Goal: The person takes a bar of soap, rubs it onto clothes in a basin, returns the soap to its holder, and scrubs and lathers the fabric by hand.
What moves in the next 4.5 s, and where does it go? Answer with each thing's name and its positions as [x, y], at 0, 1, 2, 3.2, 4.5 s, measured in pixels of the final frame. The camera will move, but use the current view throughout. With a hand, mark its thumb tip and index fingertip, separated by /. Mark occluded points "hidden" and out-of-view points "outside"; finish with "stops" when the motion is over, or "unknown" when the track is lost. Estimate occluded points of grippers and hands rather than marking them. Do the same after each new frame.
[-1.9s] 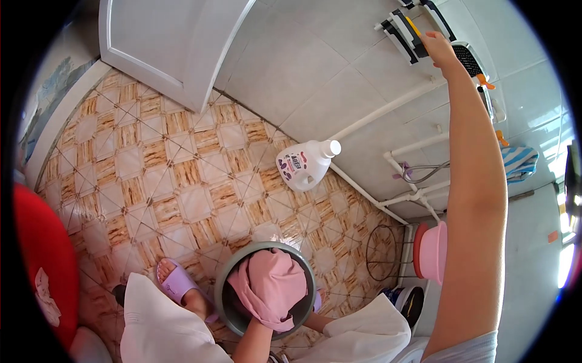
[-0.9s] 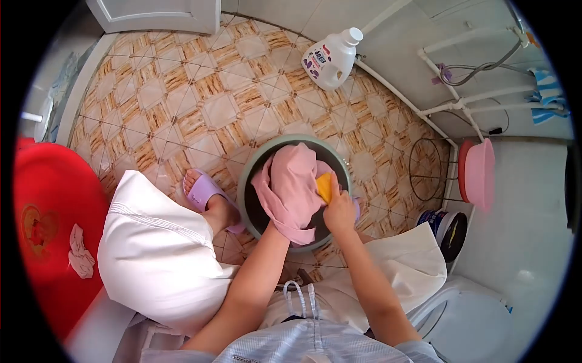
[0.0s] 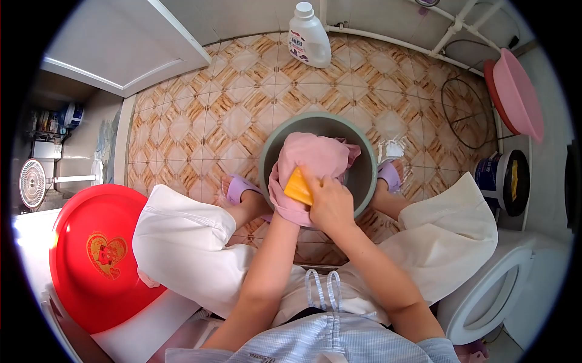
yellow bar of soap: [299, 186] [287, 180] [319, 134] [323, 162] [338, 200]
pink garment: [307, 165] [318, 164] [305, 182] [298, 171] [297, 171]
left hand: [325, 168]/[317, 145] [286, 177]/[296, 160] [324, 171]/[313, 150] [291, 167]/[290, 158] [285, 166]/[291, 157]
right hand: [326, 188]/[318, 154] [287, 182]/[310, 159] [305, 150]/[322, 138] [306, 178]/[326, 164] [346, 184]/[338, 184]

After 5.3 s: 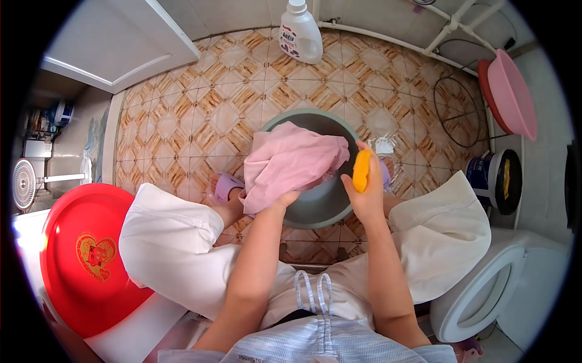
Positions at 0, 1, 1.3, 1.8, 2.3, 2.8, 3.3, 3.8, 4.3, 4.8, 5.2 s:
yellow bar of soap: [362, 171] [314, 144] [312, 140] [323, 150] [322, 165] [284, 174] [313, 146] [335, 147] [313, 154] [296, 163] [290, 161]
pink garment: [291, 165] hidden hidden hidden [275, 172] [277, 176] [278, 180] [279, 183] [281, 187] [286, 187] [289, 187]
right hand: [347, 174]/[356, 158] [296, 158]/[323, 136] [298, 148]/[325, 129] [311, 156]/[330, 152] [305, 169]/[309, 165] [281, 174]/[304, 158] [297, 154]/[321, 142] [316, 152]/[329, 156] [306, 156]/[307, 154] [288, 166]/[307, 152] [282, 165]/[303, 148]

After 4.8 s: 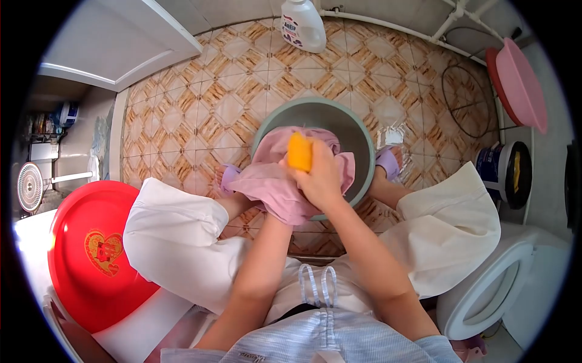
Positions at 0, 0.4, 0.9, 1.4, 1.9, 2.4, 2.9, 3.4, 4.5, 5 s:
yellow bar of soap: [299, 152] [293, 151] [327, 128] [346, 148] [280, 161] [333, 163] [322, 143] [307, 170] [279, 168] [288, 151]
pink garment: [289, 178] [293, 178] [298, 177] [289, 167] [300, 173] [297, 172] [294, 173] [296, 165] [312, 163] [299, 183]
right hand: [290, 156]/[310, 141] [284, 155]/[306, 137] [314, 142]/[315, 139] [329, 152]/[345, 149] [271, 174]/[294, 144] [316, 164]/[323, 165] [307, 146]/[329, 143] [302, 176]/[313, 162] [280, 166]/[302, 138] [281, 163]/[298, 141]

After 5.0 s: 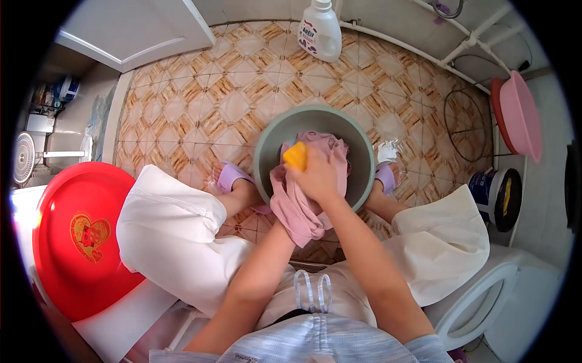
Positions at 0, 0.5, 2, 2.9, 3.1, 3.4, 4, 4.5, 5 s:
yellow bar of soap: [295, 156] [335, 136] [312, 149] [280, 202] [313, 191] [298, 179] [318, 142] [292, 160] [298, 169]
pink garment: [304, 189] [308, 188] [303, 191] [313, 176] [308, 175] [311, 165] [302, 192] [298, 189] [298, 189]
left hand: [282, 165]/[311, 150] [285, 171]/[304, 153] [304, 170]/[314, 158] [307, 182]/[312, 172] [307, 172]/[311, 163] [318, 171]/[319, 160] [319, 174]/[320, 165] [315, 176]/[317, 166] [325, 166]/[324, 155]
right hand: [287, 167]/[306, 147] [327, 142]/[344, 141] [303, 159]/[319, 152] [277, 212]/[292, 198] [302, 205]/[305, 191] [299, 182]/[318, 164] [311, 150]/[329, 130] [290, 172]/[293, 149] [301, 181]/[305, 155]

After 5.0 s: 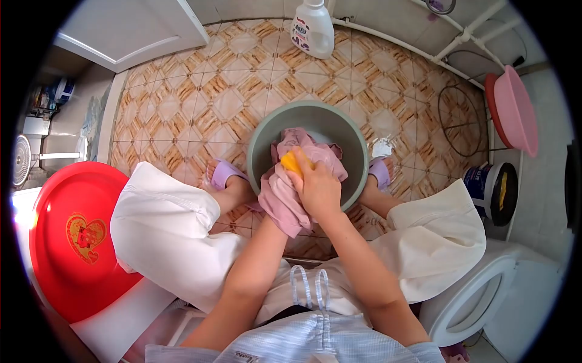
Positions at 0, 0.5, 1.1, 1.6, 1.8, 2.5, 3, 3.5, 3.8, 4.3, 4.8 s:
yellow bar of soap: [291, 163] [320, 152] [325, 155] [305, 162] [308, 162] [307, 150] [289, 134] [349, 123] [335, 183] [347, 134] [275, 165]
pink garment: [291, 184] [290, 181] [296, 179] [293, 181] [290, 180] [281, 152] [286, 185] [294, 174] [294, 169] [300, 165] [309, 151]
left hand: [318, 160]/[317, 149] [321, 175]/[311, 143] unknown
right hand: [294, 176]/[298, 150] [331, 162]/[329, 137] [318, 158]/[329, 143] [297, 172]/[308, 166] [296, 174]/[298, 167] [297, 157]/[323, 129] [279, 147]/[297, 127] [332, 124]/[348, 124] [321, 180]/[318, 169] [334, 137]/[349, 132] [267, 178]/[290, 145]

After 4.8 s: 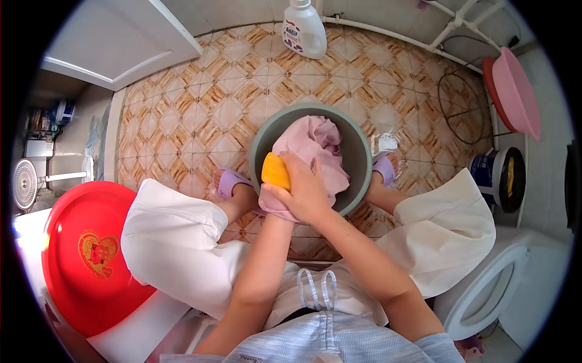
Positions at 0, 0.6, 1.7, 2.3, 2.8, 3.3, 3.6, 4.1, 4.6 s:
yellow bar of soap: [276, 172] [303, 136] [339, 153] [299, 142] [358, 162] [270, 211] [271, 239] [298, 175] [294, 159]
pink garment: [309, 154] hidden [290, 161] [296, 171] [291, 165] [302, 163] [305, 167] [290, 163] [290, 173]
right hand: [268, 185]/[289, 150] [292, 147]/[309, 139] [324, 162]/[326, 154] [286, 157]/[309, 138] [342, 155]/[347, 152] [273, 208]/[279, 192] [275, 241]/[271, 222] [295, 179]/[314, 160] [288, 163]/[307, 146]

